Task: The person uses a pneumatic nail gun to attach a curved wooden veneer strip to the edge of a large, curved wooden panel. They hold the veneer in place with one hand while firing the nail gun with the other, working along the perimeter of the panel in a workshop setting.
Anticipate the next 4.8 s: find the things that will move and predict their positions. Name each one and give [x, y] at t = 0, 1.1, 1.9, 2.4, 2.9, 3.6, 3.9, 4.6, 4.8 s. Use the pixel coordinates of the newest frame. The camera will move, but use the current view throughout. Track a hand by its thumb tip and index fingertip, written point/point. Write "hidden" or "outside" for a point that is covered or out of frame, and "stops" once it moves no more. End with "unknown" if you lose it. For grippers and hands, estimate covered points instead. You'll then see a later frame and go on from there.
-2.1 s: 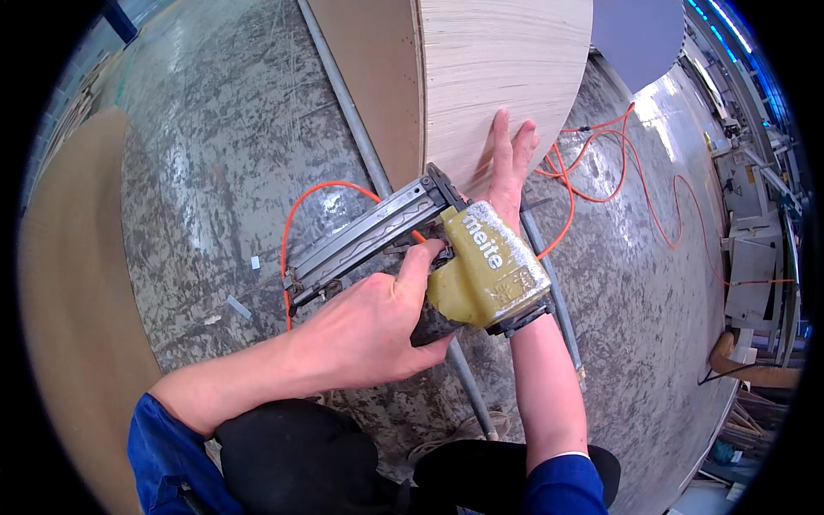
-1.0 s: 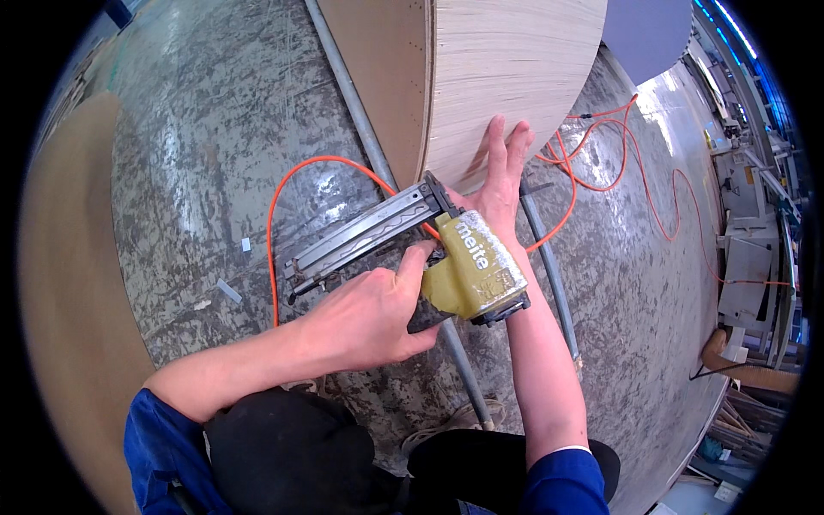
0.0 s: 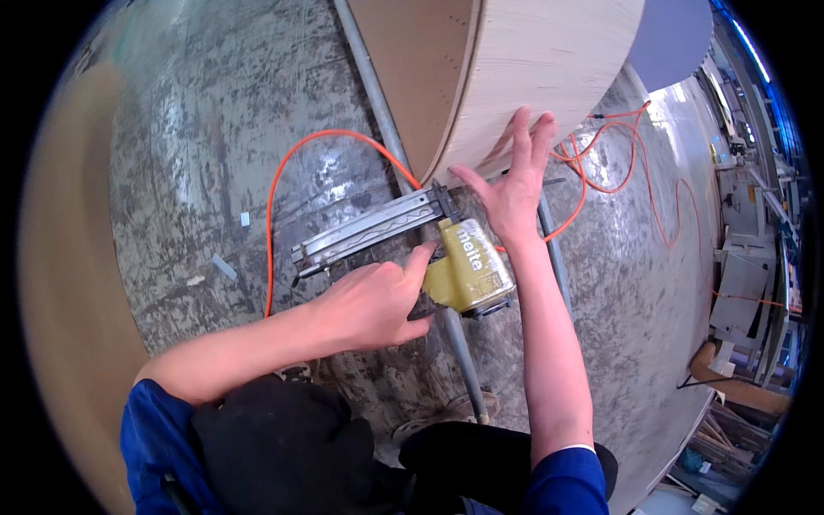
yellow pneumatic nail gun: [444, 257] [457, 262] [447, 265] [448, 271] [446, 257] [447, 257] [421, 278] [295, 246] [299, 250]
orange air hose: [322, 133] [315, 134] [316, 132] [324, 132] [324, 133] [325, 130] [311, 126] [321, 157] [334, 173]
left hand: [425, 320]/[422, 244] [432, 319]/[426, 249] [420, 313]/[420, 249] [420, 321]/[415, 259] [424, 310]/[418, 252] [421, 307]/[413, 260] [390, 326]/[395, 261] [303, 284]/[285, 238] [303, 284]/[280, 239]

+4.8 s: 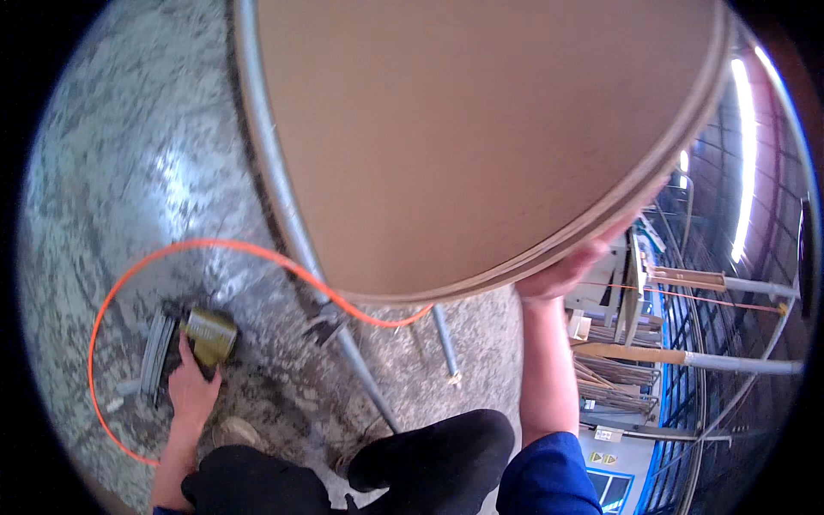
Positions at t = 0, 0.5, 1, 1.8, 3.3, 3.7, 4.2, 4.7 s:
yellow pneumatic nail gun: [196, 340] [194, 341] [199, 334] [171, 324] hidden hidden hidden hidden
orange air hose: [212, 242] [211, 250] [227, 247] [214, 241] [437, 350] [163, 190] hidden hidden
left hand: [211, 375]/[174, 332] [211, 375]/[175, 330] [214, 371]/[179, 326] [195, 347]/[158, 314] unknown
right hand: [575, 254]/[639, 194] [648, 252]/[680, 172] [604, 250]/[641, 187] [617, 151]/[639, 96] [486, 456]/[482, 448] [689, 106]/[673, 75] unknown

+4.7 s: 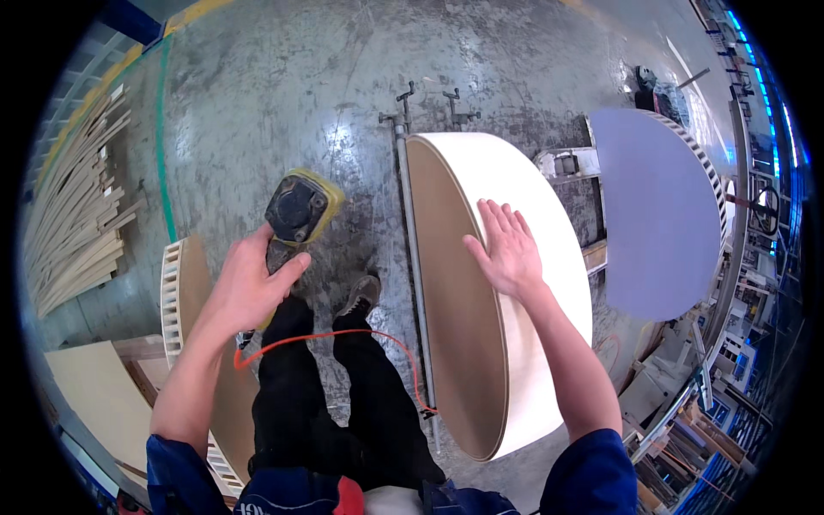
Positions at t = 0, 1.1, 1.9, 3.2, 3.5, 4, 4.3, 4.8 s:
yellow pneumatic nail gun: [294, 225] [376, 104] [390, 98] [400, 99] [393, 97] [395, 101] stops
orange air hose: [348, 331] [330, 152] [335, 120] [335, 115] [331, 119] [330, 124] [329, 123] [325, 133]
left hand: [302, 261]/[291, 243] [372, 110]/[366, 117] [388, 100]/[383, 105] [395, 103]/[389, 109] [391, 102]/[384, 107] [394, 106]/[388, 111] [392, 102]/[387, 108] [392, 108]/[388, 115]
right hand: [469, 240]/[488, 202] [417, 157]/[426, 140] [422, 141]/[420, 146] [422, 143]/[416, 146] [421, 142]/[424, 149] [421, 142]/[425, 149] [420, 141]/[420, 146] [420, 141]/[419, 144]

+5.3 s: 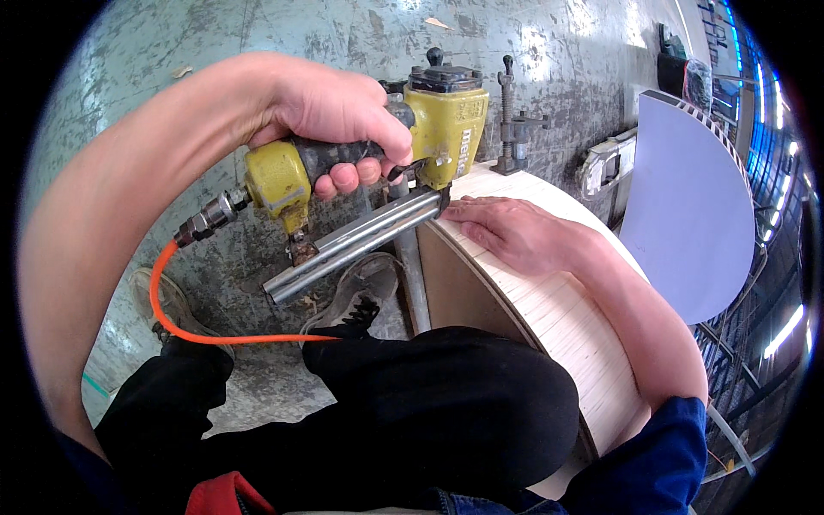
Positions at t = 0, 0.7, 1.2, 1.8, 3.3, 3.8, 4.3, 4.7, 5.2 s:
yellow pneumatic nail gun: [402, 142] [388, 144] [383, 142] [386, 144] [445, 186] [449, 187] [556, 227] [574, 318] hidden
orange air hose: [212, 340] [216, 357] [214, 356] [214, 355] [206, 384] [203, 382] [209, 464] [223, 492] hidden
left hand: [402, 165]/[384, 178] [396, 162]/[383, 179] [393, 158]/[379, 177] [394, 157]/[382, 176] [466, 201]/[436, 214] [470, 207]/[441, 217] [584, 249]/[522, 223] [598, 338]/[553, 318] unknown
right hand: [465, 230]/[445, 212] [466, 228]/[443, 211] [465, 229]/[443, 212] [465, 229]/[443, 212] [520, 318]/[507, 273] [518, 319]/[507, 277] [601, 399]/[613, 353] [579, 413]/[590, 374] [583, 411]/[588, 372]

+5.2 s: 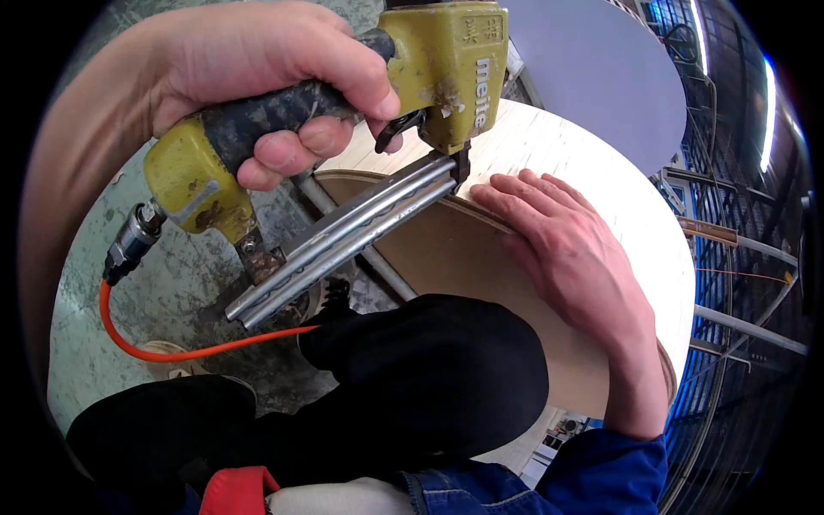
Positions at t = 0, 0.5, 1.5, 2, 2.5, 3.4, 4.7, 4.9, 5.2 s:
yellow pneumatic nail gun: hidden hidden [323, 123] [323, 105] [356, 92] [345, 68] [706, 358] [701, 361] [705, 373]
orange air hose: hidden hidden [183, 378] [181, 376] [234, 412] [231, 393] [677, 485] [667, 484] [669, 485]
right hand: [524, 230]/[493, 187] [523, 229]/[493, 187] [584, 289]/[593, 223] [584, 293]/[595, 231] [618, 312]/[635, 277] [620, 336]/[660, 334] [624, 369]/[635, 359] [624, 375]/[631, 361] [627, 377]/[633, 362]

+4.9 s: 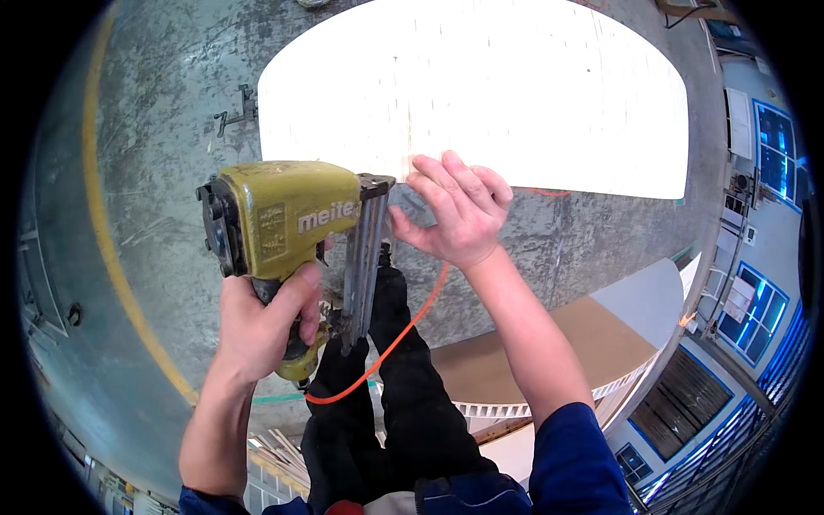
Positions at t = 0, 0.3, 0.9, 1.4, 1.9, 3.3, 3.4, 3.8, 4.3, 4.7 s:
yellow pneumatic nail gun: [296, 234] [302, 244] [228, 362] [551, 491] hidden hidden hidden hidden hidden hidden
orange air hose: [399, 337] [409, 341] [534, 341] [569, 422] outside outside [411, 510] outside hidden outside
left hand: [312, 266]/[322, 246] [321, 272]/[329, 254] [248, 374]/[262, 338] [453, 354]/[463, 374] outside unknown
right hand: [401, 200]/[413, 178] [404, 201]/[413, 179] [418, 359]/[403, 330] outside unknown

